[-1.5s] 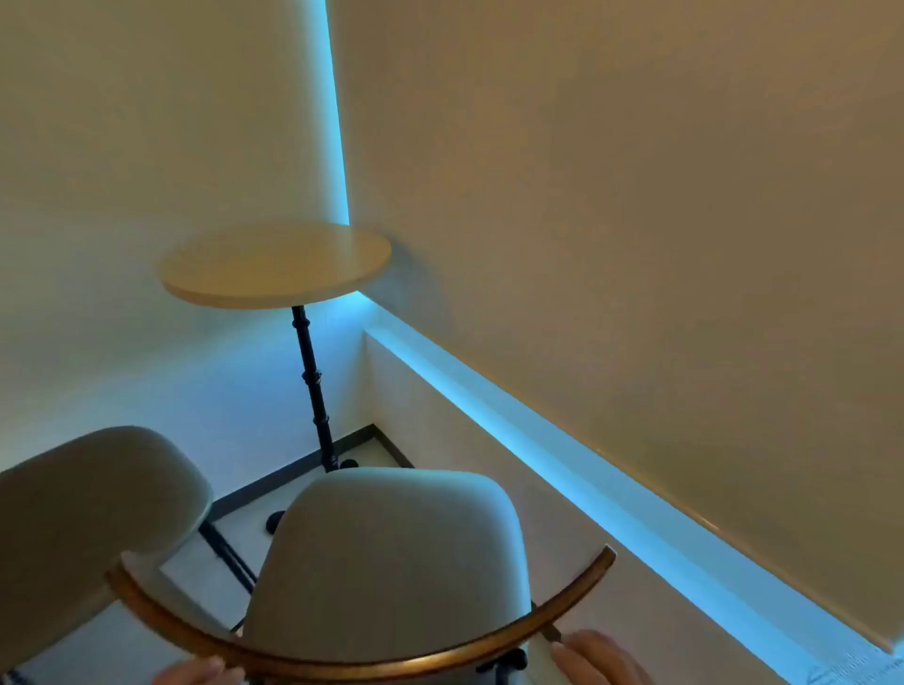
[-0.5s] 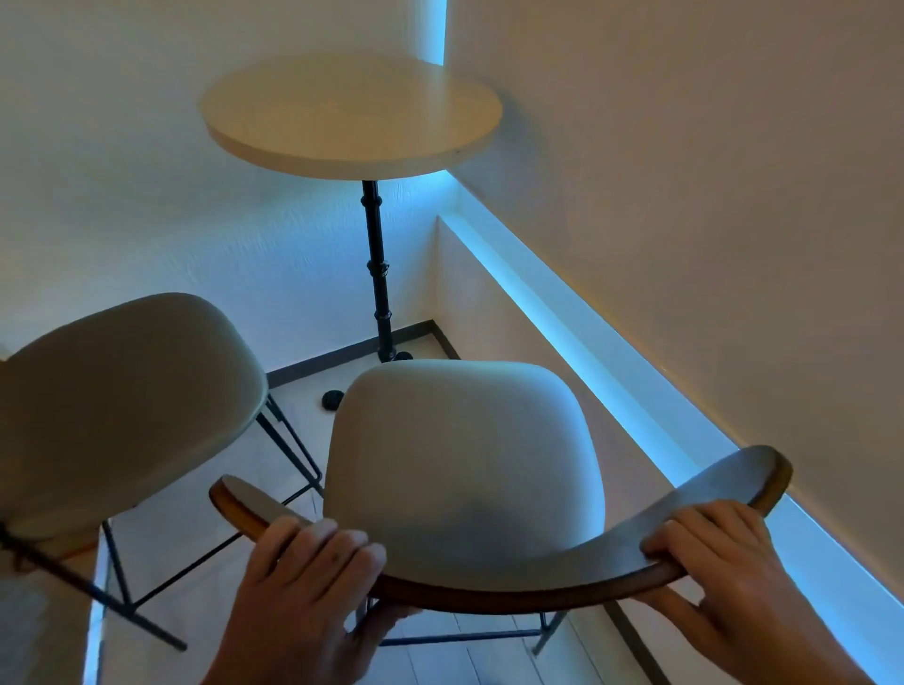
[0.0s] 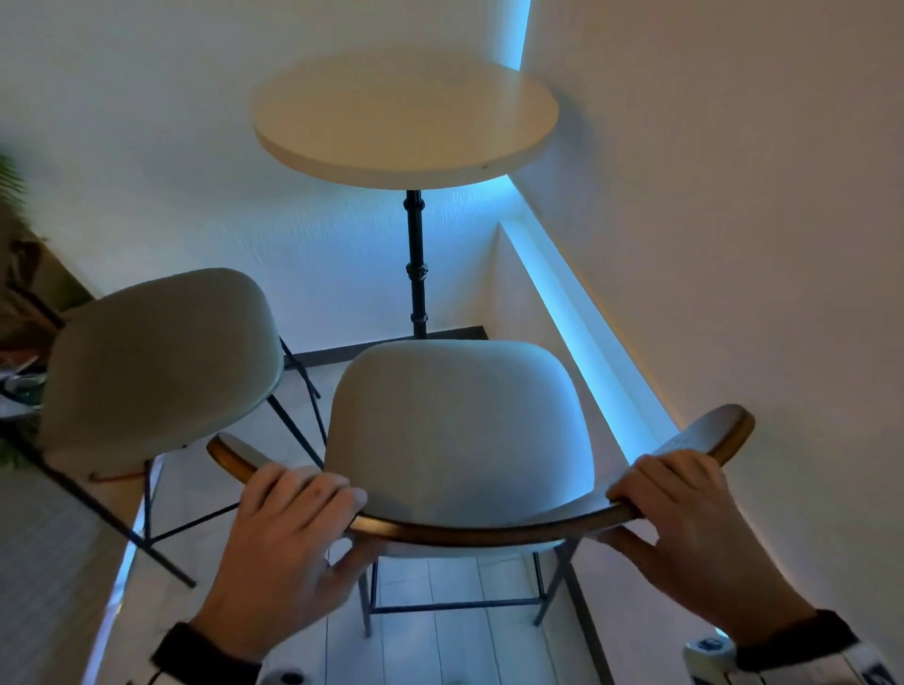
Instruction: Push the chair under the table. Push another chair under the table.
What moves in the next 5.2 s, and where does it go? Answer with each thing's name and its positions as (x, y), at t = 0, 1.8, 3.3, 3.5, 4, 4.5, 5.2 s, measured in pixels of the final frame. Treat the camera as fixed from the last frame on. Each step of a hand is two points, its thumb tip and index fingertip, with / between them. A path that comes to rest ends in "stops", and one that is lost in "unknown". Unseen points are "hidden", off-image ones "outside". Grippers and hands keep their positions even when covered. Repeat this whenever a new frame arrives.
gray padded chair with wooden backrest: (459, 459) (429, 380) stops
gray padded chair with wooden backrest: (155, 370) (155, 370) (155, 370) (155, 370) (149, 381) (210, 352) (251, 325)

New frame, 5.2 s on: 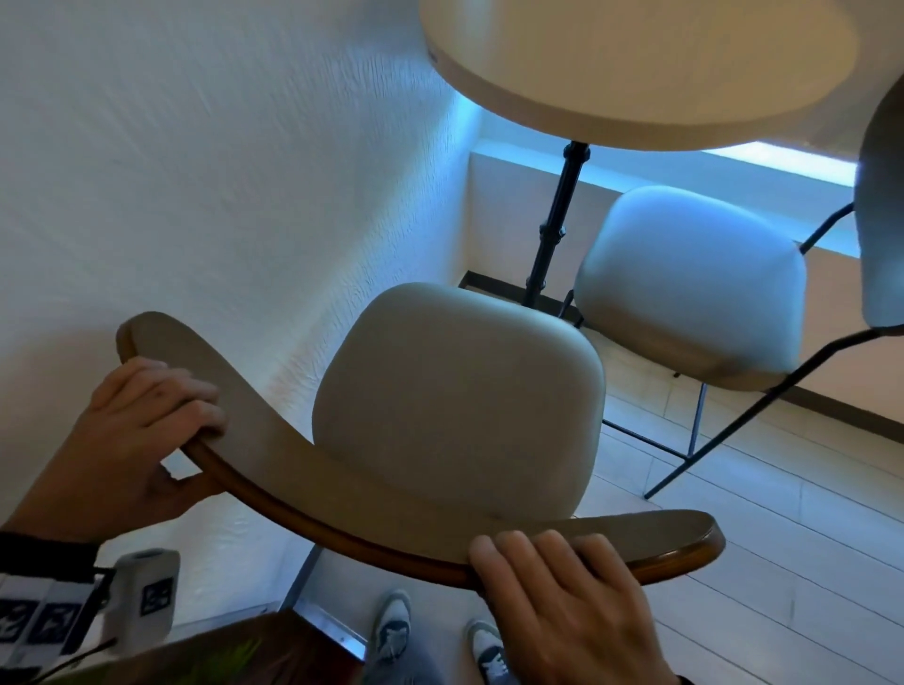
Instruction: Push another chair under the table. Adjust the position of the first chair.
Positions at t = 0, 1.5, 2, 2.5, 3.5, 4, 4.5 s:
gray padded chair with wooden backrest: (445, 431) (454, 405) (446, 382) stops
left hand: (249, 466)/(225, 417) (215, 412)/(185, 367) (202, 445)/(148, 355) unknown
right hand: (480, 566)/(489, 559) (393, 526)/(441, 520) (411, 563)/(493, 503) unknown

